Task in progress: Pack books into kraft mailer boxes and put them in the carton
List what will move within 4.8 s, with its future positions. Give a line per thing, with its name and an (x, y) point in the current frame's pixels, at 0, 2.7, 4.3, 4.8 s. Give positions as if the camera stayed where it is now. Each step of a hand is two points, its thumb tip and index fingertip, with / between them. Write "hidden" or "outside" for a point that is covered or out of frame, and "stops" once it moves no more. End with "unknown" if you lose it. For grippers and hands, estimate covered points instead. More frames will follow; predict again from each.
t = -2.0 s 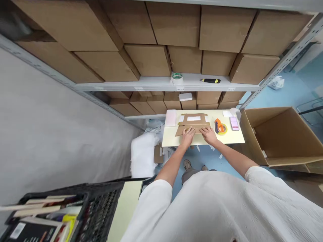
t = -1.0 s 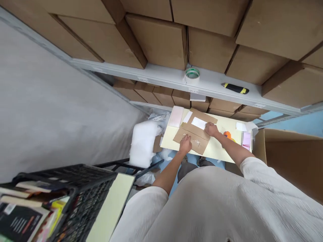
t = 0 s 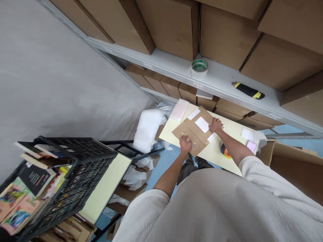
left hand: (188, 141)/(189, 137) (190, 112)/(188, 114) (192, 110)/(195, 106) (192, 115)/(193, 113)
right hand: (209, 125)/(213, 119) (216, 127)/(219, 129) (221, 123)/(222, 126) (215, 131)/(217, 123)

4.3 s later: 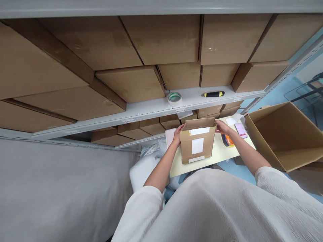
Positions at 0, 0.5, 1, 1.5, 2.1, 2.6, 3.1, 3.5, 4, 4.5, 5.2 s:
small kraft mailer box with white labels: (197, 141) (201, 140) (204, 142) (205, 145) (204, 143) (202, 144) (204, 150) (201, 143) (201, 141) stops
left hand: (187, 128)/(186, 124) (188, 132)/(188, 130) (190, 141)/(189, 135) (197, 160)/(189, 143) (195, 144)/(190, 136) (192, 145)/(189, 136) (194, 151)/(191, 142) (193, 143)/(189, 136) (207, 147)/(207, 138) (208, 143)/(206, 136) (207, 143)/(206, 136)
right hand: (212, 122)/(214, 124) (214, 130)/(210, 124) (218, 134)/(215, 125) (220, 132)/(215, 132) (217, 139)/(214, 132) (215, 142)/(213, 135) (217, 148)/(214, 141) (211, 134)/(210, 132) (211, 135)/(210, 132) (225, 141)/(227, 140) (230, 138)/(230, 138)

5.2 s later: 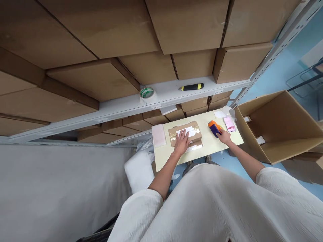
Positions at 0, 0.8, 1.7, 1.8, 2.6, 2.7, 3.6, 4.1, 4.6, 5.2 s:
orange and blue tape dispenser: (216, 129) (187, 126) (190, 127) (190, 126) (183, 129) (183, 129) (178, 132) stops
left hand: (190, 139)/(190, 132) (186, 141)/(185, 133) (177, 126)/(177, 127) (180, 126)/(177, 126) (170, 131)/(163, 129) (165, 132)/(157, 132) (169, 138)/(163, 138) (173, 135)/(169, 136) (172, 140)/(171, 137) (181, 143)/(175, 128)
right hand: (216, 133)/(217, 132) (193, 127)/(191, 126) (197, 133)/(195, 126) (197, 133)/(195, 126) (194, 133)/(190, 128) (193, 133)/(189, 127) (188, 135)/(184, 129) stops

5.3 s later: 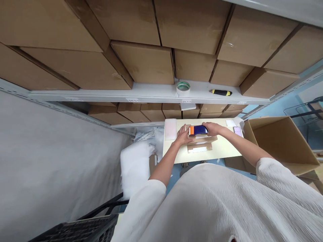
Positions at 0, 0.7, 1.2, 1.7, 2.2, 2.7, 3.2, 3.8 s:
orange and blue tape dispenser: (198, 130) (221, 128) (231, 129) (231, 130) (223, 130) (221, 129) (222, 130) (233, 128)
right hand: (208, 135)/(204, 129) (230, 132)/(225, 128) (238, 132)/(234, 129) (238, 134)/(231, 129) (226, 134)/(221, 129) (223, 133)/(220, 130) (219, 135)/(219, 127) (230, 128)/(231, 128)

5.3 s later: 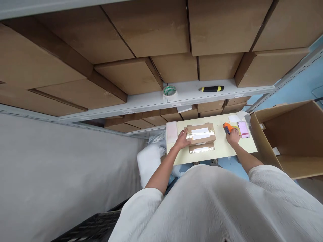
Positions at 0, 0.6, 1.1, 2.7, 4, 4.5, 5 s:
small kraft mailer box with white labels: (201, 136) (201, 136) (200, 130) (199, 129) (198, 133) stops
left hand: (192, 142)/(186, 128) (196, 130)/(188, 124) (190, 126)/(185, 120) (181, 130)/(178, 128) (194, 145)/(189, 131) (193, 145)/(188, 131) (170, 133)/(169, 131)
right hand: (228, 133)/(230, 130) (207, 128)/(213, 121) (210, 124)/(214, 118) (217, 127)/(214, 126) (209, 143)/(205, 124) (205, 138)/(203, 121) (206, 141)/(204, 121)

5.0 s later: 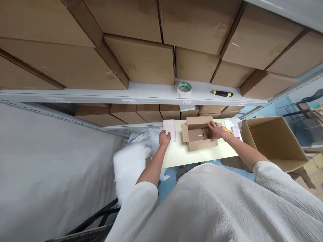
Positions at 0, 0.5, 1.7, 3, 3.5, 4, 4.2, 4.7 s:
pale pink wrapped book: (169, 129) (170, 130) (170, 126) (207, 135) (207, 135) hidden hidden hidden
left hand: (169, 132)/(166, 130) (169, 135)/(165, 133) (168, 132)/(163, 129) (178, 132)/(179, 130) (190, 144)/(190, 134) (190, 136)/(185, 128) (193, 137)/(196, 132) (194, 139)/(196, 133)
right hand: (208, 142)/(206, 123) (209, 143)/(206, 124) (208, 142)/(205, 124) (223, 125)/(220, 124) (214, 128)/(214, 123) (215, 124)/(211, 126) (212, 131)/(210, 127) (224, 136)/(226, 134)

